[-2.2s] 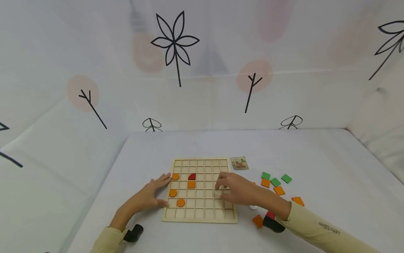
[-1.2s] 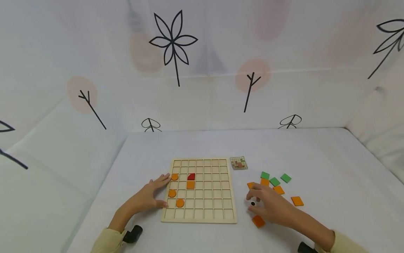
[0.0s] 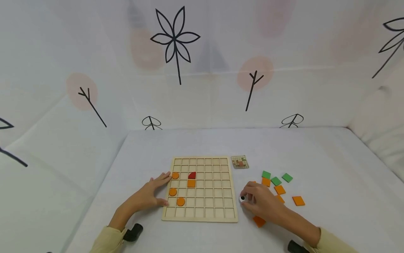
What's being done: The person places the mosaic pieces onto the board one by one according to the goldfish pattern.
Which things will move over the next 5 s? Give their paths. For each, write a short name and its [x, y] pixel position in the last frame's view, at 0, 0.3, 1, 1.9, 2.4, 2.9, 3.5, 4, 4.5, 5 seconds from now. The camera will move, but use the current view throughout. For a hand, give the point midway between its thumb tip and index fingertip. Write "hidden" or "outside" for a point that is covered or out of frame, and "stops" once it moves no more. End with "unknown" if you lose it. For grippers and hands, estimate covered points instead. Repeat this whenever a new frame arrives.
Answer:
white round eye piece: [243, 198] [233, 196] [208, 194] [195, 192] [191, 191] stops
right hand: [246, 203] [236, 199] [212, 196] [199, 197] [194, 197] [195, 197] [219, 196] [242, 197] [263, 209] [275, 221]

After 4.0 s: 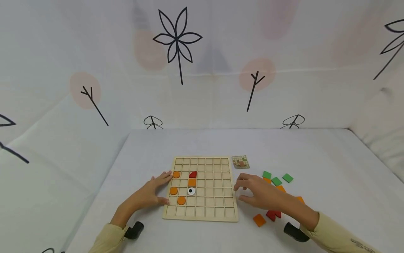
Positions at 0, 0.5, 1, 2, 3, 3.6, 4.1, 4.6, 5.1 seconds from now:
red quarter-circle tile: [271, 216] [271, 216] [272, 216] [264, 208] [223, 200] [201, 200] [193, 200] stops
right hand: [243, 197] [263, 209] [275, 220] [269, 213] [229, 203] [206, 203] [197, 203] [196, 204] [204, 204]

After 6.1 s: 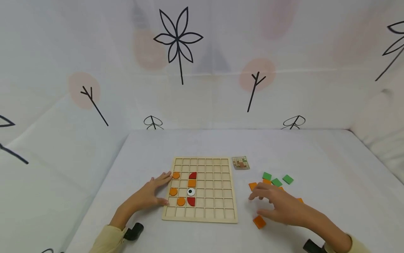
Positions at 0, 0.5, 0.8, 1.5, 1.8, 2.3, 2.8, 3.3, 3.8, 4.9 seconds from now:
orange square tile: [259, 222] [259, 222] [260, 224] [255, 217] [250, 211] [238, 202] [227, 196] [215, 192] [205, 192] [200, 202]
right hand: [259, 208] [267, 225] [267, 228] [261, 221] [257, 215] [245, 205] [234, 198] [222, 194] [212, 195] [207, 206]

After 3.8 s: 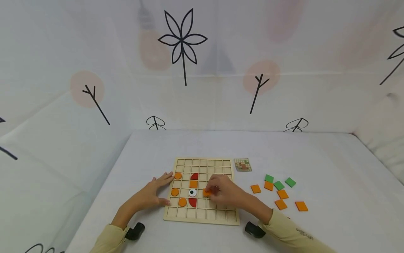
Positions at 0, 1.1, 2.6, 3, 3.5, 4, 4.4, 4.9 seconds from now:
orange square tile: [208, 193] [201, 203] stops
orange square tile: [256, 188] [256, 188] [251, 191] [239, 194] [225, 198] [213, 202] stops
right hand: [214, 196] [209, 208] [256, 194] [244, 197] [229, 201] [217, 205] [215, 209] [226, 205]

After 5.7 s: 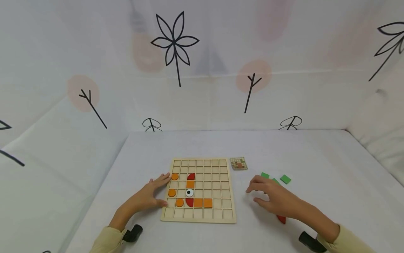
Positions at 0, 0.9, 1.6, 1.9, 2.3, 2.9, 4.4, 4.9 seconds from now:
orange square tile: hidden [277, 201] [268, 200] [254, 198] [236, 196] [211, 194] [199, 193] [199, 193]
right hand: [256, 199] [281, 205] [274, 203] [259, 200] [240, 199] [216, 196] [220, 198] [250, 198]

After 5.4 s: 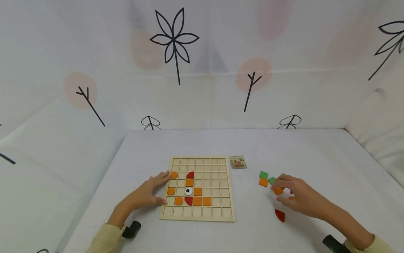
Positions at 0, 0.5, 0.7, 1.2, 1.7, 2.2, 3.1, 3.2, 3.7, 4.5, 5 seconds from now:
orange square tile: [292, 198] [292, 198] [295, 201] [285, 201] [264, 197] [239, 192] [210, 191] [207, 192] stops
right hand: [280, 197] [299, 203] [300, 203] [290, 203] [270, 199] [245, 195] [215, 194] [214, 194] [210, 196] [230, 194] [252, 188]

